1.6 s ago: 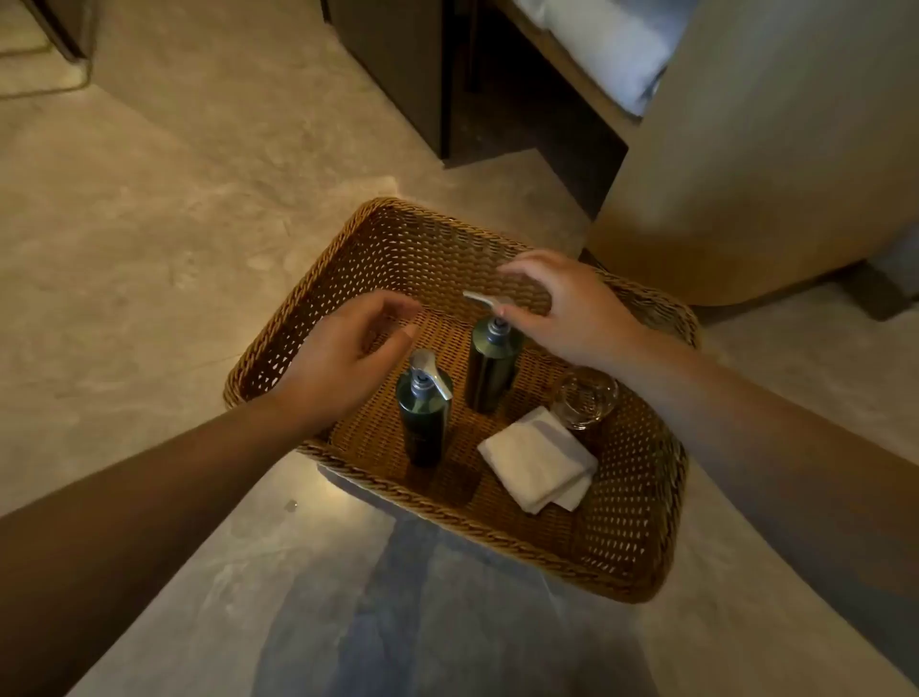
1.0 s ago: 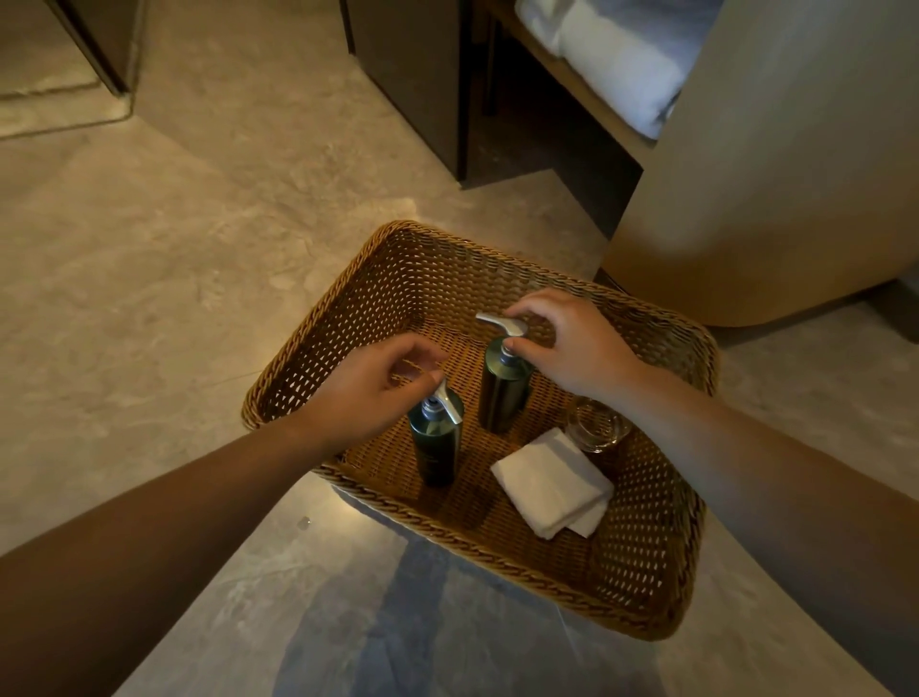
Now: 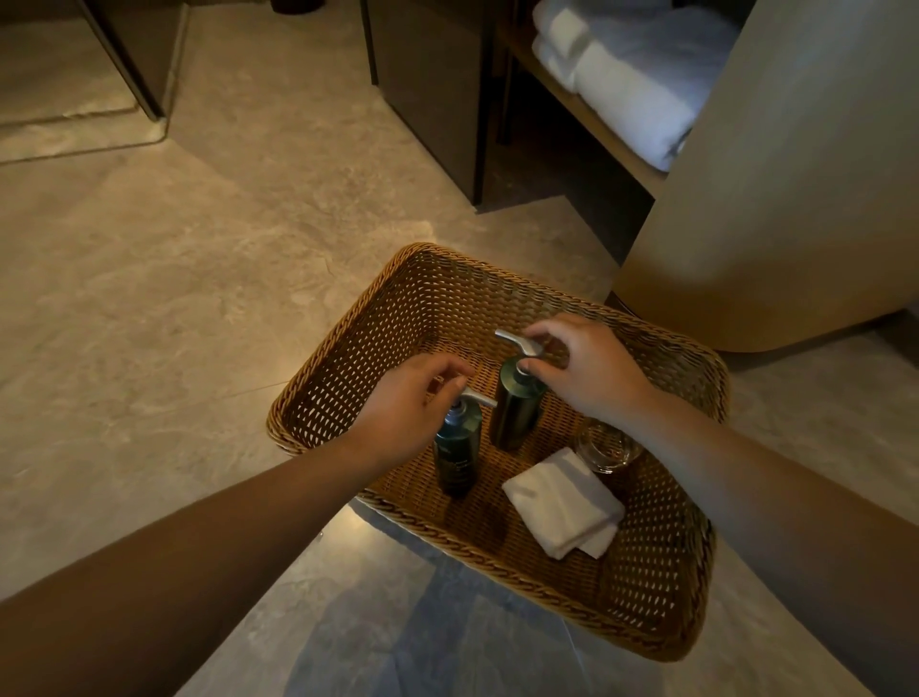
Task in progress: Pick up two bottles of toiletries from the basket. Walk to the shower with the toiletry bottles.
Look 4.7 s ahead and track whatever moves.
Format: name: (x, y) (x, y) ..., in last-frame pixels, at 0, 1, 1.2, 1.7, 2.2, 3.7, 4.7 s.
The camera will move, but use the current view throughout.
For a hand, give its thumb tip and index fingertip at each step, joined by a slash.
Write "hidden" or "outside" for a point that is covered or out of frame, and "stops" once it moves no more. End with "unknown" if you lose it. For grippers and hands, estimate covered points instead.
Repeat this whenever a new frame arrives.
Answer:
green body cleanser pump bottle: (458, 443) (448, 421) (448, 422) (425, 402) hidden hidden hidden
green shampoo pump bottle: (518, 400) (514, 399) (516, 401) (543, 383) hidden hidden hidden
left hand: (464, 380)/(476, 368) (468, 379)/(465, 361) (467, 380)/(466, 357) (427, 359)/(425, 330) unknown
right hand: (521, 361)/(521, 328) (514, 360)/(516, 336) (518, 364)/(518, 343) (552, 339)/(548, 313) unknown

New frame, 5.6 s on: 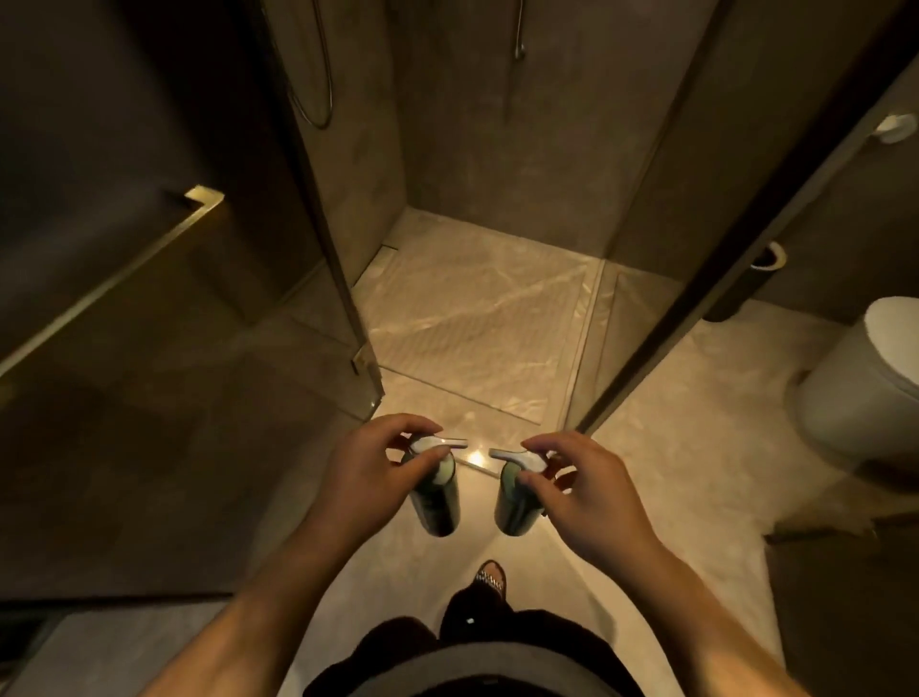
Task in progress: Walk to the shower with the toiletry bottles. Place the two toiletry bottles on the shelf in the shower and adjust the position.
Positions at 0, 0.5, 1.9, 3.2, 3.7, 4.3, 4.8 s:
green body cleanser pump bottle: (435, 494) (467, 296) (442, 65) (342, 21) outside outside outside
green shampoo pump bottle: (517, 496) (521, 305) (475, 61) (359, 9) outside outside outside
left hand: (441, 451)/(442, 427) (468, 283)/(469, 265) (435, 60)/(430, 52) (329, 14)/(320, 7) outside outside outside
right hand: (520, 470)/(518, 445) (530, 293)/(529, 276) (476, 63)/(471, 55) (346, 4)/outside outside outside outside

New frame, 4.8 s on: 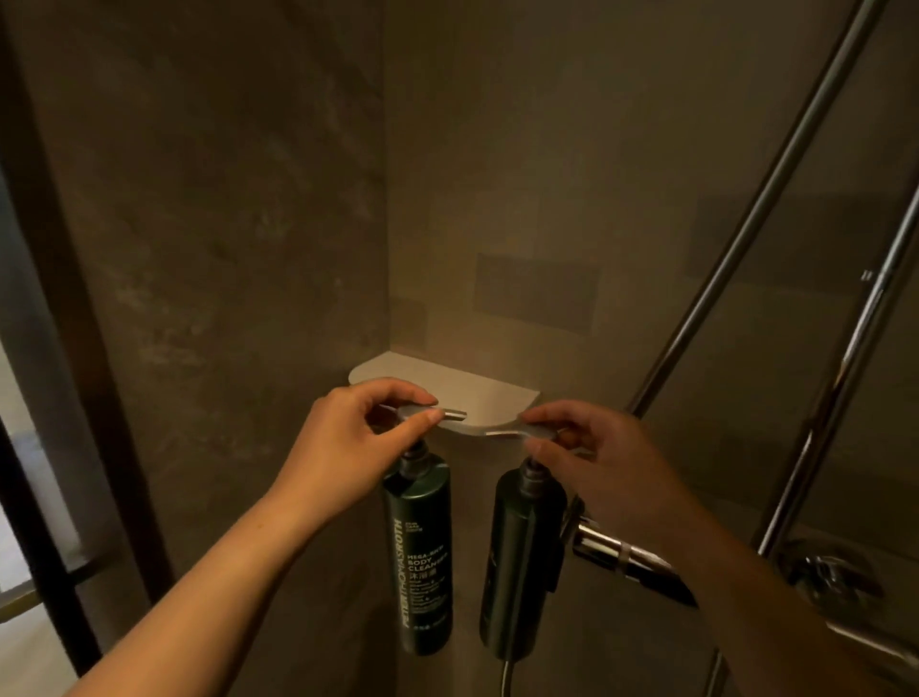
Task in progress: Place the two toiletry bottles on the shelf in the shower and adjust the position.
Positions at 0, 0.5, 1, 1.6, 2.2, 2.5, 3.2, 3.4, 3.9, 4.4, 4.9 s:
green body cleanser pump bottle: (419, 546) (403, 424) (395, 345) (398, 287) (413, 299) (416, 301) (411, 301) (409, 298) (407, 299) (408, 302) (418, 300)
green shampoo pump bottle: (523, 556) (512, 437) (469, 361) (466, 293) (476, 304) stops
left hand: (443, 415)/(438, 406) (432, 287)/(433, 286) (421, 190)/(423, 193) (415, 122)/(419, 127) (437, 162)/(437, 166) (438, 183)/(436, 155) (428, 215)/(413, 153) (422, 215)/(415, 171) (420, 263)/(408, 212) (420, 306)/(392, 236) (428, 310)/(403, 246)
right hand: (524, 439)/(515, 413) (526, 301)/(520, 285) (488, 199)/(481, 187) (481, 123)/(473, 114) (486, 168)/(480, 159) (491, 168)/(486, 160) (482, 172)/(482, 163) (482, 186)/(491, 152) (478, 249)/(496, 203) (468, 294)/(512, 232) (466, 310)/(511, 238)

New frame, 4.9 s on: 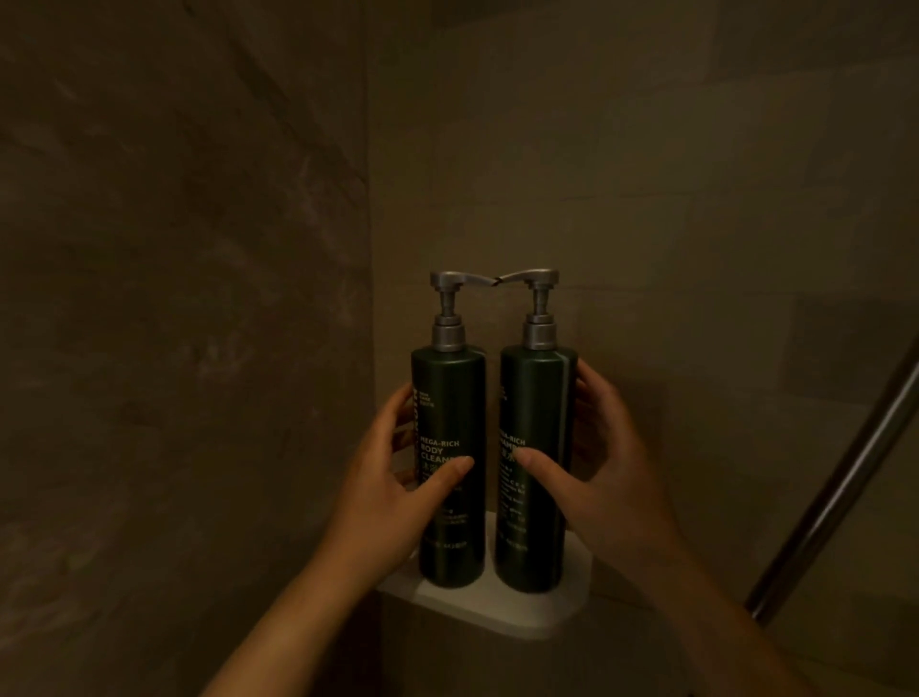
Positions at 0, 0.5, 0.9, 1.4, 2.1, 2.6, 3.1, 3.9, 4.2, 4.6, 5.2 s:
green body cleanser pump bottle: (449, 453) (446, 448) (437, 446) (430, 440) (434, 429) (433, 425) (425, 422) stops
green shampoo pump bottle: (536, 456) (532, 451) (523, 447) (523, 445) (516, 439) (506, 435) (500, 431) (489, 430) stops
left hand: (466, 467)/(421, 374) (466, 511)/(414, 410) (451, 512)/(407, 415) (446, 505)/(397, 417) (445, 503)/(401, 415) (447, 505)/(401, 416) (438, 498)/(398, 418) (429, 489)/(392, 418) (427, 486)/(394, 417) stops
right hand: (516, 458)/(566, 355) (519, 484)/(564, 397) (515, 493)/(553, 403) (508, 499)/(549, 406) (492, 500)/(542, 415) (481, 500)/(534, 427) (475, 496)/(523, 426) (460, 497)/(505, 432) (462, 497)/(499, 442) (462, 498)/(500, 440) (470, 490)/(516, 411)

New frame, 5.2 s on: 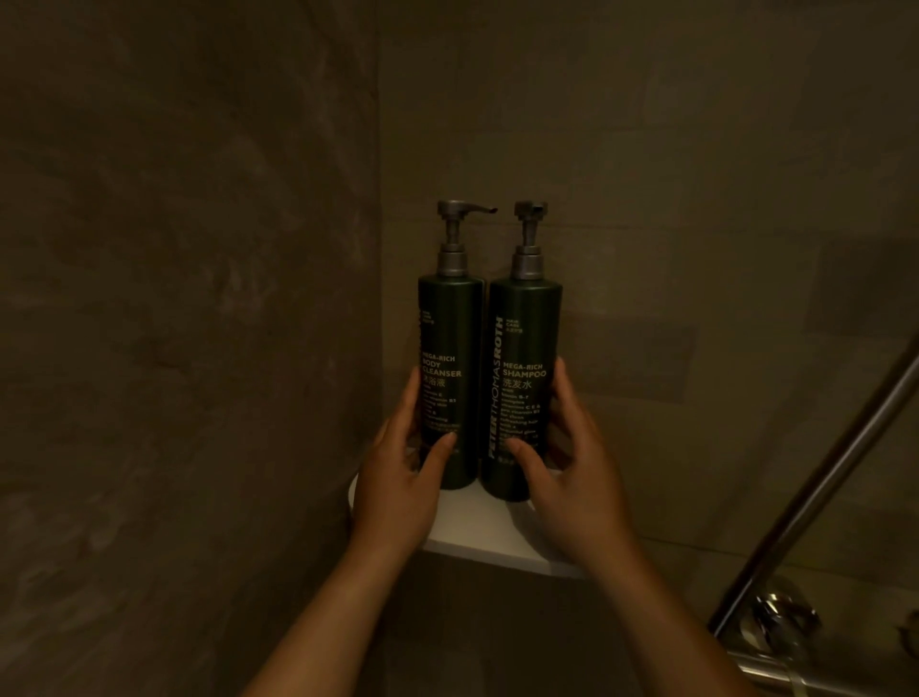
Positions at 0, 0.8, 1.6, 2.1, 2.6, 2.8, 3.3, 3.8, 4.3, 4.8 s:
left hand: (453, 434)/(421, 362) (450, 434)/(420, 363) (453, 432)/(418, 363) (458, 433)/(419, 362) (462, 432)/(415, 361) (471, 439)/(416, 361) (469, 438)/(415, 361) (473, 441)/(420, 359) (469, 431)/(417, 365) (459, 429)/(430, 372)

